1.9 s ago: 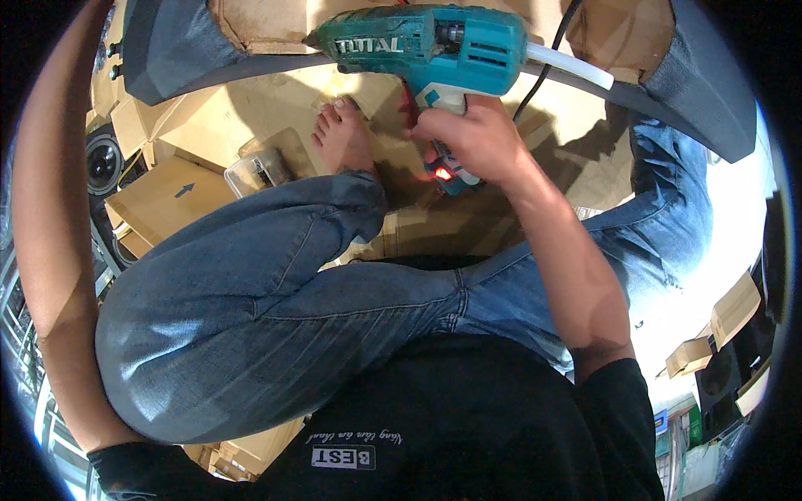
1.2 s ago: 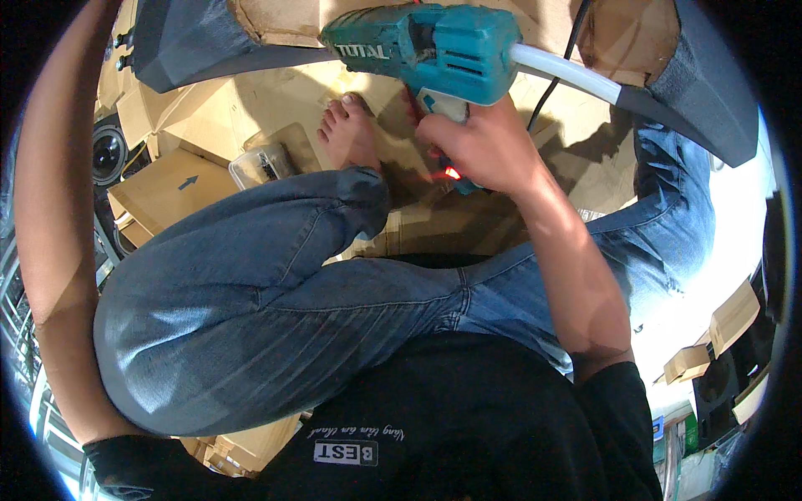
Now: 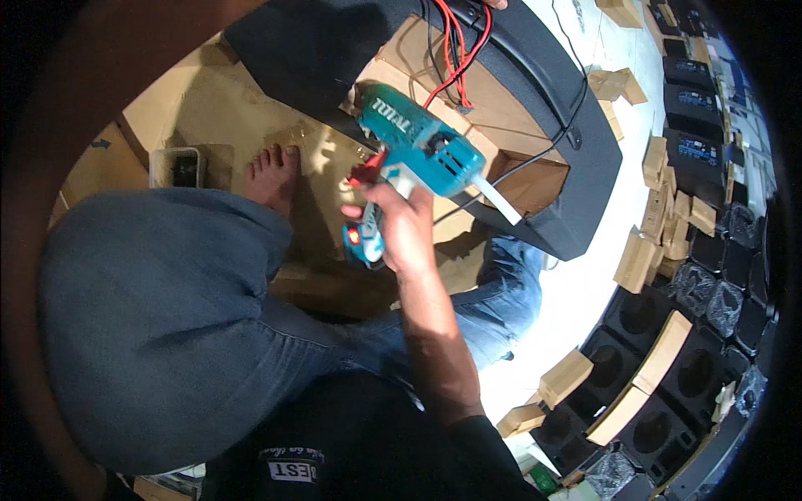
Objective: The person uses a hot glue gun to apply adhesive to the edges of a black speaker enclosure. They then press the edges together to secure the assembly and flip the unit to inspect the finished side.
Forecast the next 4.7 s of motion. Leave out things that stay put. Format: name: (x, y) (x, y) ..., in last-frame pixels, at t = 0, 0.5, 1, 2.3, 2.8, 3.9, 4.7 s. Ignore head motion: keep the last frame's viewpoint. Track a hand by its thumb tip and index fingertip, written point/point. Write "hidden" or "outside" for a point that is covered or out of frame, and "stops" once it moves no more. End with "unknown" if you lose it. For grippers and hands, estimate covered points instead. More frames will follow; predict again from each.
teal hot glue gun: (416, 142) (409, 114) (415, 119) (416, 154) (414, 124) (407, 134) (451, 198)
right hand: (369, 186)/(378, 157) (360, 140)/(359, 130) (361, 147)/(364, 138) (359, 195)/(363, 178) (361, 158)/(370, 143) (358, 179)/(362, 162) (420, 237)/(420, 211)

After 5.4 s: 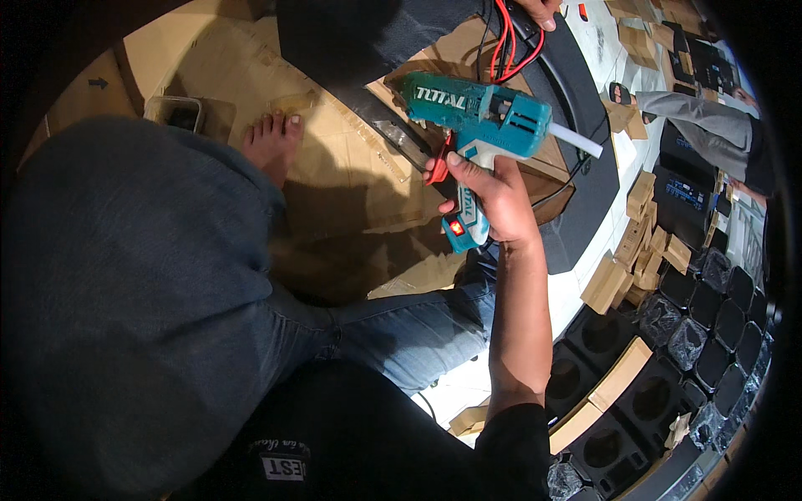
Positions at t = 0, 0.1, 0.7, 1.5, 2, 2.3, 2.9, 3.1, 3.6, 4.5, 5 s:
teal hot glue gun: (476, 115) (472, 110) (478, 106) (489, 115) (501, 131) (519, 154) (522, 158) (535, 179) stops
right hand: (451, 155)/(447, 140) (450, 151)/(445, 137) (455, 154)/(454, 138) (468, 172)/(471, 153) (485, 189)/(487, 165) (504, 208)/(507, 183) (511, 215)/(514, 197) (521, 227)/(527, 219) (524, 240)/(532, 231) (529, 230)/(538, 238) (527, 232)/(537, 228)

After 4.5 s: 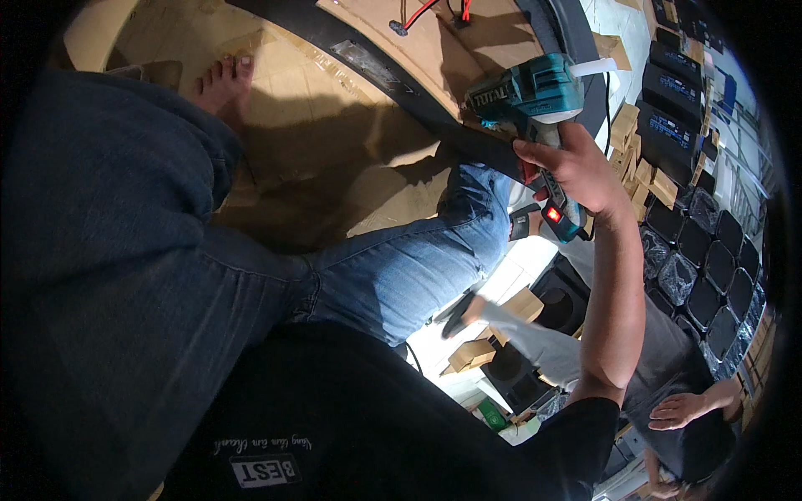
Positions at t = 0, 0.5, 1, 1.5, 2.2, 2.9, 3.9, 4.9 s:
teal hot glue gun: (526, 98) (521, 98) (521, 95) (425, 160) (422, 137) (430, 203) (376, 174) (428, 184)
left hand: (243, 68)/(235, 57) (245, 70)/(238, 57) (248, 62)/(228, 55) outside outside outside (237, 77)/(221, 64) (350, 207)/(331, 186)
right hand: (518, 145)/(528, 155) (515, 148)/(525, 144) (510, 143)/(520, 147) (446, 210)/(470, 159) (413, 184)/(463, 142) (429, 230)/(468, 197) (400, 218)/(433, 169) (407, 233)/(455, 206)

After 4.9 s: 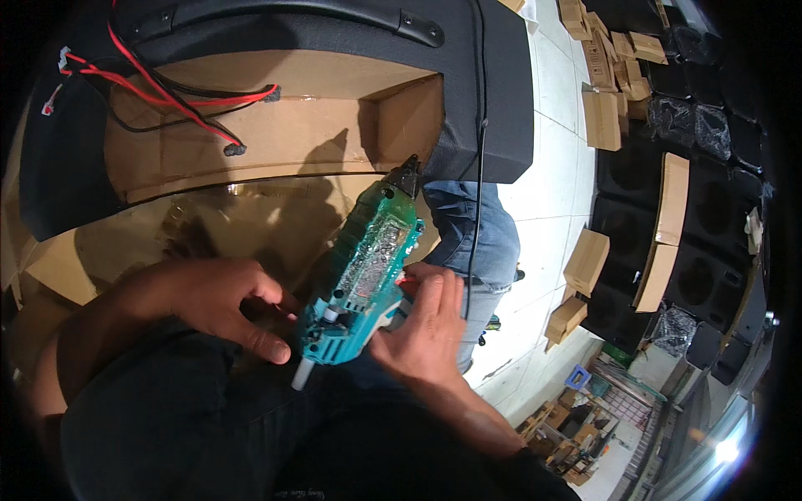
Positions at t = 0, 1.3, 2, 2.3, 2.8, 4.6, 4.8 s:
teal hot glue gun: (366, 269) (324, 234) (341, 238) (340, 242) (349, 246) (353, 240) (351, 238)
left hand: (283, 365)/(286, 322) (260, 306)/(260, 279) (278, 309)/(273, 286) (281, 312)/(261, 293) (290, 317)/(267, 295) (290, 307)/(280, 285) (290, 304)/(281, 283)
right hand: (381, 317)/(409, 270) (324, 293)/(367, 235) (343, 299)/(386, 240) (344, 298)/(387, 247) (352, 300)/(392, 253) (350, 291)/(389, 250) (351, 288)/(390, 246)

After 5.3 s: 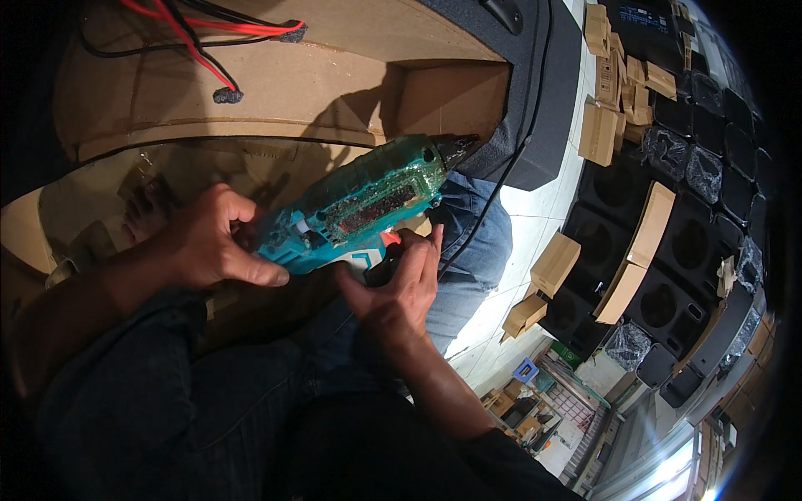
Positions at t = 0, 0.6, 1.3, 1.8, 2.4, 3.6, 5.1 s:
teal hot glue gun: (355, 210) (361, 209) (366, 182) (371, 159) (356, 167) (319, 238) (324, 231)
left hand: (274, 284)/(259, 257) (278, 280)/(258, 252) (284, 261)/(263, 238) (296, 238)/(287, 219) (285, 256)/(276, 232) (271, 315)/(241, 285) (273, 311)/(227, 259)
right hand: (344, 265)/(397, 228) (348, 261)/(401, 226) (353, 248)/(406, 211) (361, 232)/(418, 190) (353, 246)/(415, 189) (334, 296)/(373, 255) (327, 294)/(371, 251)

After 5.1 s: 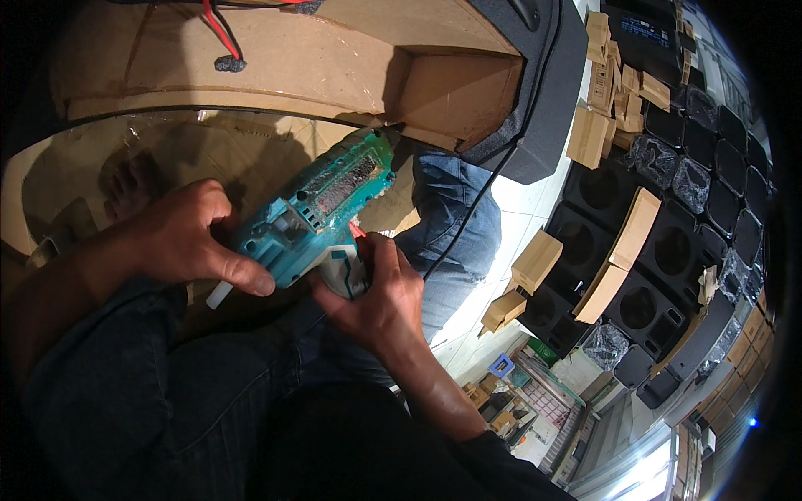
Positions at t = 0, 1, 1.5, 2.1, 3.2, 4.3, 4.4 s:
teal hot glue gun: (317, 213) (327, 224) (334, 226) (334, 231) (342, 230) (314, 220) (313, 218)
left hand: (261, 294)/(214, 238) (260, 312)/(214, 262) (266, 319)/(214, 275) (270, 328)/(221, 282) (267, 326)/(218, 273) (260, 304)/(214, 240) (261, 299)/(213, 241)
right hand: (315, 279)/(363, 236) (323, 290)/(372, 247) (330, 295)/(378, 247) (331, 303)/(380, 252) (335, 300)/(388, 248) (321, 287)/(364, 240) (321, 283)/(362, 237)

